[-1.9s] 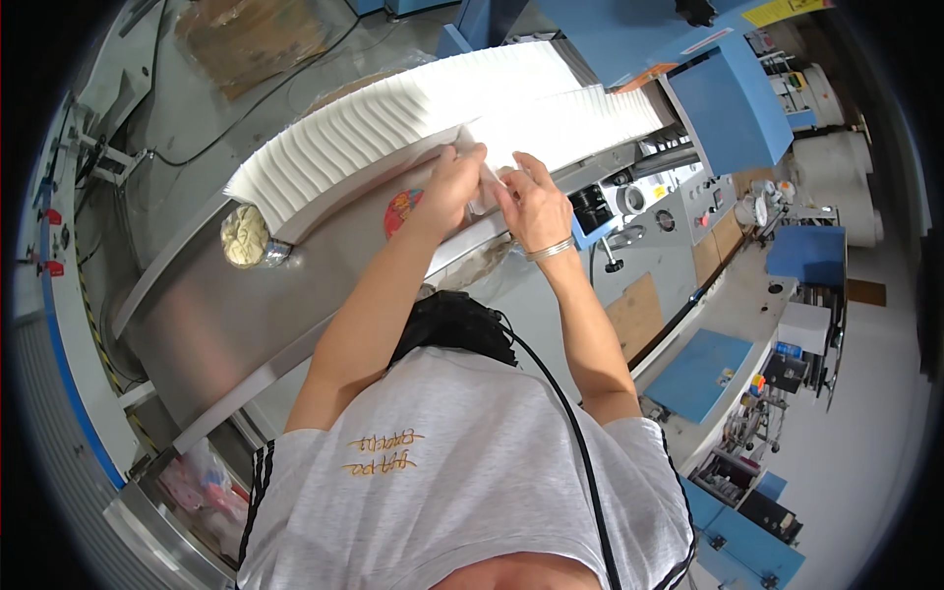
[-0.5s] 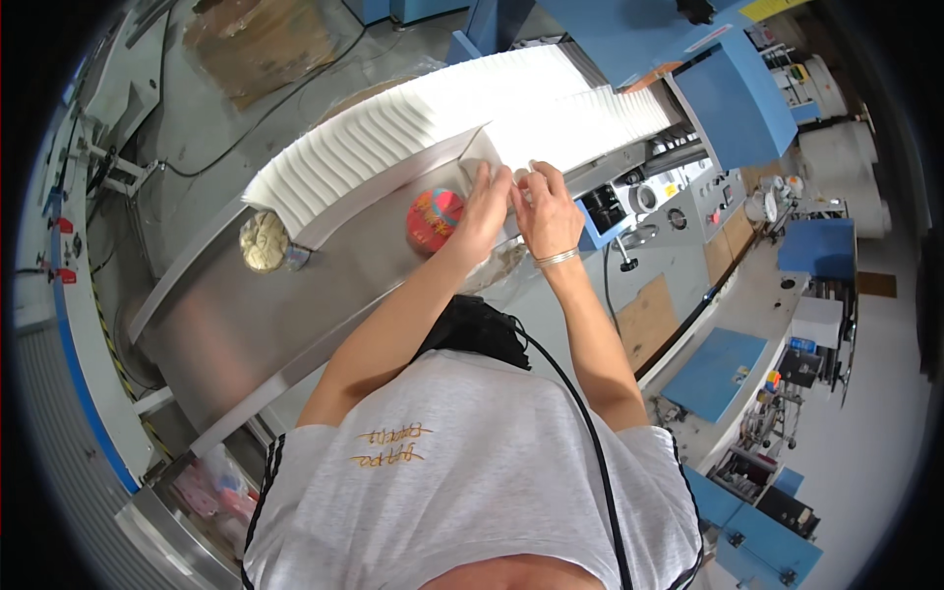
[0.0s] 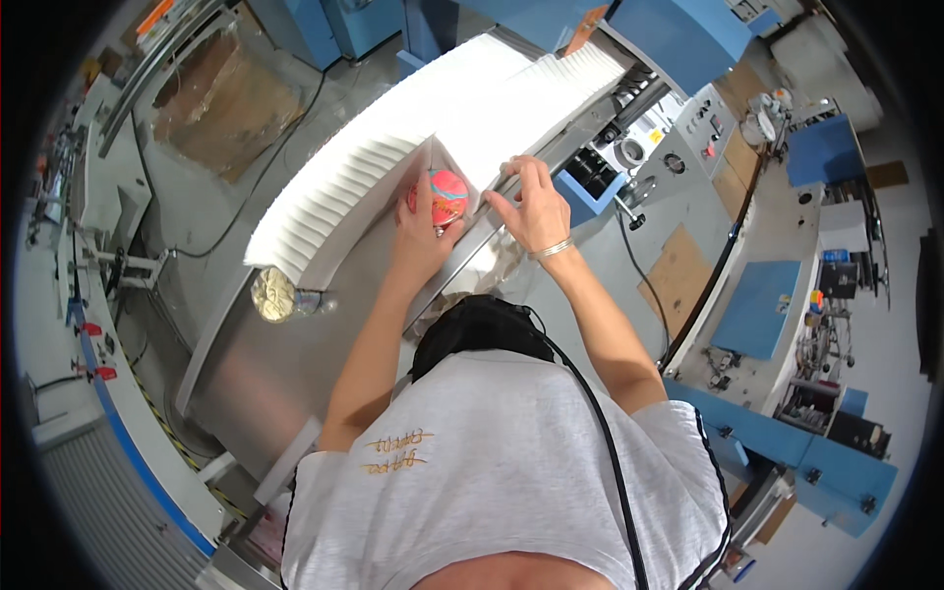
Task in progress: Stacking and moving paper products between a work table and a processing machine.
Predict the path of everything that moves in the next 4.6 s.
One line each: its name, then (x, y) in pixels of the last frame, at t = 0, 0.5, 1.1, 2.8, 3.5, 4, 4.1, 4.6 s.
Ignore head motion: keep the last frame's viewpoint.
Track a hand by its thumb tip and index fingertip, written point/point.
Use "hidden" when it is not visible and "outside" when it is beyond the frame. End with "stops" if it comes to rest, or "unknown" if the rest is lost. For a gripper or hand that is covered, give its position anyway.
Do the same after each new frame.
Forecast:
left hand: (460, 226)/(423, 173) (459, 215)/(425, 163) (401, 276)/(385, 258) (387, 269)/(364, 238) stops
right hand: (494, 197)/(517, 174) (531, 283)/(533, 277) (484, 364)/(488, 360) (540, 408)/(539, 409) stops

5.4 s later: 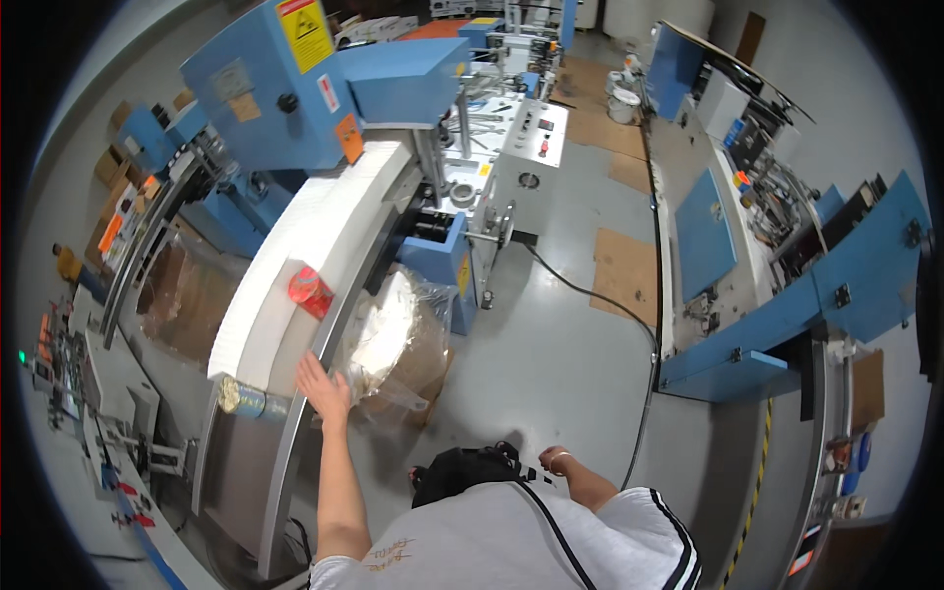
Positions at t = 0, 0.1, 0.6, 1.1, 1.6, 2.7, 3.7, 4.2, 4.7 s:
blue can with pale gold top: (242, 398) (242, 398) (242, 398) (249, 391) (257, 415) stops
long row of white folded napkins: (265, 292) (265, 292) (265, 292) (265, 292) (272, 303) (283, 304) (283, 305) (285, 310) (248, 374)
left hand: (333, 375)/(303, 355) (339, 380)/(317, 356) (341, 379)/(324, 358) (240, 377)/(239, 376) (233, 368)/(250, 366) (236, 363)/(238, 373) (235, 362)/(238, 373) (235, 356)/(238, 364) (213, 427)/(219, 425)
right hand: (538, 457)/(539, 462) (515, 445)/(523, 452) (472, 445)/(473, 444) (420, 409)/(425, 412) (352, 395)/(353, 394) (305, 209)/(311, 208) (308, 214)/(311, 214) (297, 234)/(315, 221) (257, 305)/(271, 289)

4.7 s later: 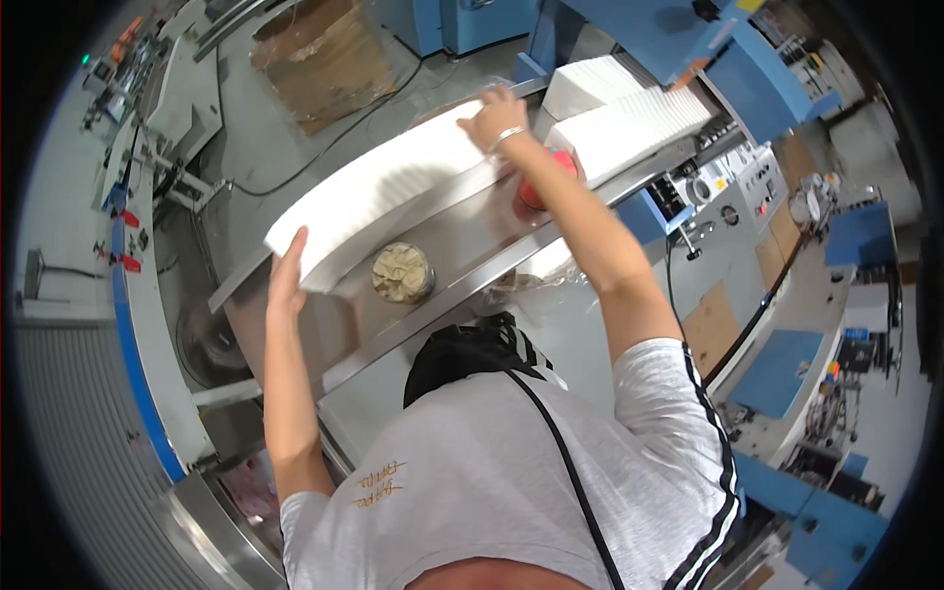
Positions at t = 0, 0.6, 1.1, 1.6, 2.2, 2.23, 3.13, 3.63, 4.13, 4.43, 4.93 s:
blue can with pale gold top: (401, 273) (401, 273) (398, 262) (522, 100) (546, 107) (546, 107) (546, 107) (546, 107) (546, 107) (546, 107) hidden
long row of white folded napkins: (383, 184) (390, 202) (393, 198) (401, 208) (408, 204) (406, 206) (339, 269) (352, 261) (344, 257) (308, 275) (195, 503)
left hand: (303, 228)/(306, 222) (315, 235)/(301, 222) (304, 243)/(294, 230) (294, 255)/(284, 242) (298, 248)/(285, 240) (300, 247)/(285, 239) (254, 319)/(251, 299) (258, 296)/(270, 289) (275, 303)/(284, 292) (238, 342)/(237, 317) (214, 539)/(213, 528)
right hand: (458, 123)/(480, 116) (482, 165)/(513, 149) (390, 297)/(414, 221) (510, 110)/(544, 81) (504, 151)/(527, 166) (502, 151)/(525, 167) (436, 180)/(432, 199) (435, 205)/(445, 205) (425, 230)/(429, 224) (386, 225)/(386, 204) (181, 422)/(180, 406)

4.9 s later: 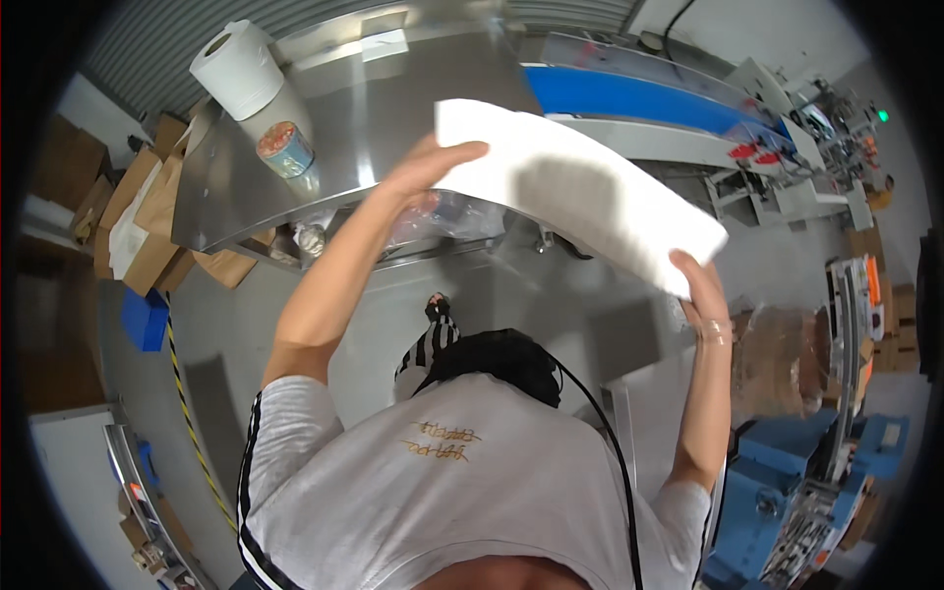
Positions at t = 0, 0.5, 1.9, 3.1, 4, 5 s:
long row of white folded napkins: (575, 189) (410, 115) (426, 95) (411, 102) (407, 101) (384, 116)
small white napkin bundle: hidden hidden (530, 92) (681, 94) (681, 94) hidden
small white napkin bundle: hidden hidden hidden (576, 97) (688, 87) (688, 87)
small white napkin bundle: hidden hidden hidden hidden (596, 71) (691, 72)
left hand: (486, 151)/(483, 139) (343, 114)/(321, 139) (519, 122)/(520, 101) (494, 118)/(492, 92) (484, 120)/(485, 97) (480, 122)/(483, 97)
right hand: (673, 255)/(669, 236) (493, 101)/(489, 100) (531, 107)/(515, 88) (581, 84)/(589, 87) (586, 86)/(599, 70) (518, 104)/(506, 80)

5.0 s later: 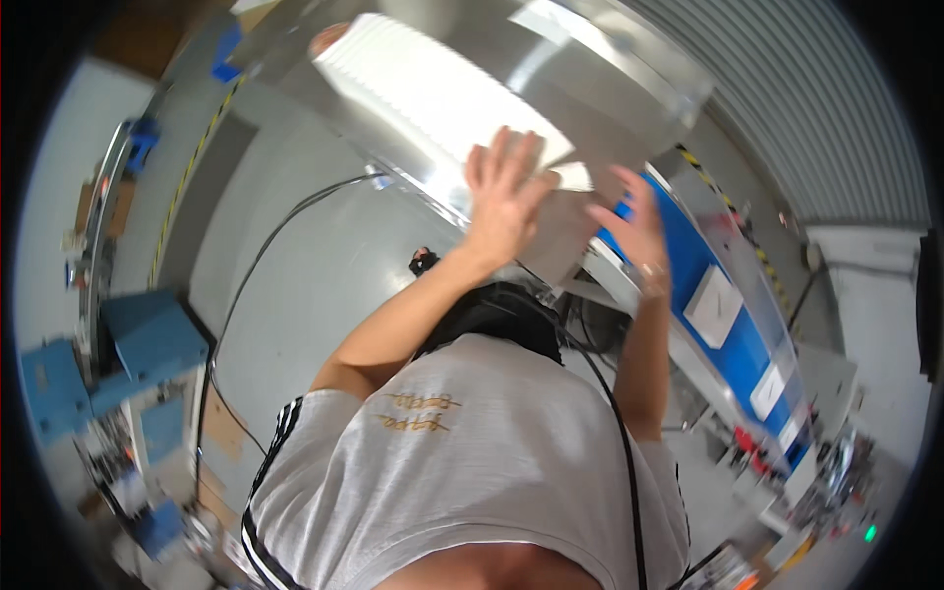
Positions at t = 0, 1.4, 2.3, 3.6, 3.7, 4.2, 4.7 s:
long row of white folded napkins: (440, 106) (456, 101) (445, 91) (430, 82) (428, 85) (425, 78) (423, 79)
small white napkin bundle: (569, 178) (749, 351) (749, 351) hidden hidden hidden hidden
small white napkin bundle: hidden (694, 248) (815, 400) (815, 400) (815, 400) (815, 400) hidden
small white napkin bundle: hidden hidden (692, 267) (777, 375) stops
small white napkin bundle: hidden hidden hidden (589, 151) (609, 186) (798, 326) (798, 326)
small white napkin bundle: hidden hidden hidden hidden hidden (609, 58) (662, 225)
left hand: (528, 197)/(556, 179) (503, 172)/(518, 149) (491, 169)/(505, 148) (479, 154)/(482, 122) (468, 150)/(476, 124) (474, 152)/(490, 137) (460, 140)/(475, 119)
right hand: (601, 212)/(621, 177) (682, 239)/(705, 248) (672, 236)/(697, 234) (562, 169)/(570, 156) (621, 189)/(622, 191) (531, 169)/(542, 135) (677, 234)/(687, 244)

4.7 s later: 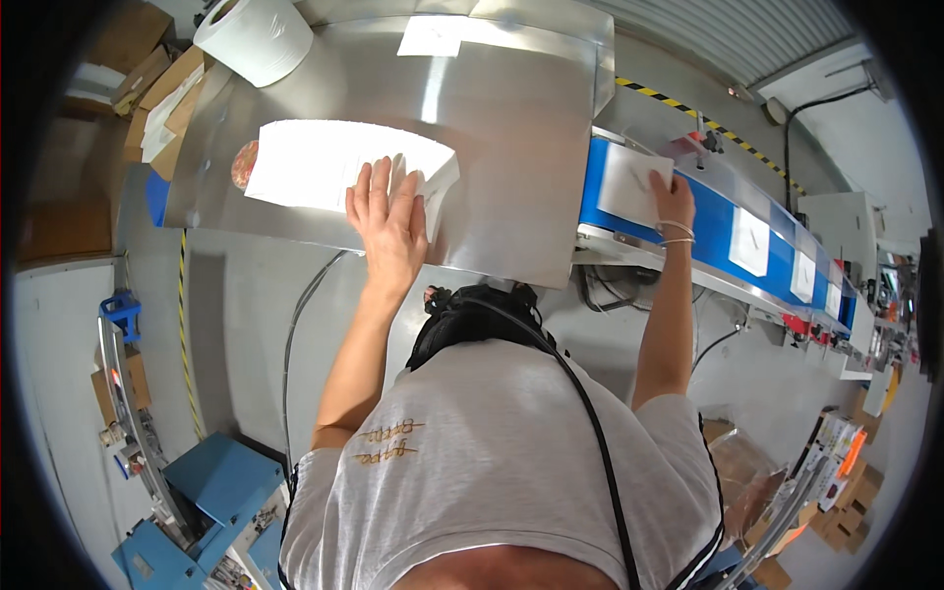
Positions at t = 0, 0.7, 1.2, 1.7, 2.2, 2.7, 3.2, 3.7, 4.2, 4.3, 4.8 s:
long row of white folded napkins: (350, 165) (342, 159) (336, 159) (339, 159) (328, 159) (323, 159) (321, 164) (315, 160) (314, 161) (319, 157) (308, 159)
small white napkin bundle: (634, 184) (780, 242) (780, 242) (780, 242) (780, 242) (780, 242) hidden hidden hidden hidden hidden
small white napkin bundle: hidden (546, 182) (747, 227) (747, 227) (747, 227) (747, 227) (747, 227) (747, 227) hidden hidden hidden
small white napkin bundle: hidden hidden (396, 139) (621, 176) (770, 239) (770, 239) (770, 239) (770, 239) (770, 239) (770, 239) hidden
small white napkin bundle: hidden hidden hidden hidden (382, 148) (627, 174) (732, 217) stops
small white napkin bundle: hidden hidden hidden hidden hidden (371, 145) (496, 171) (740, 231) stops
small white napkin bundle: hidden hidden hidden hidden hidden hidden hidden (363, 153) (584, 166) (625, 175) (689, 201)
left hand: (414, 202)/(416, 177) (410, 198)/(403, 168) (411, 200)/(420, 180) (392, 193)/(394, 166) (402, 192)/(380, 156) (382, 194)/(387, 171) (369, 190)/(359, 163) (370, 191)/(375, 170) (357, 184)/(354, 160) (364, 182)/(363, 157) (368, 180)/(350, 149)
right hand: (650, 173)/(662, 176) (576, 164)/(575, 161) (469, 181)/(466, 140) (635, 181)/(658, 172) (443, 175)/(443, 145) (598, 162)/(624, 140) (526, 156)/(538, 150) (457, 169)/(455, 130) (607, 159)/(618, 161) (646, 174)/(667, 173) (415, 166)/(413, 148)

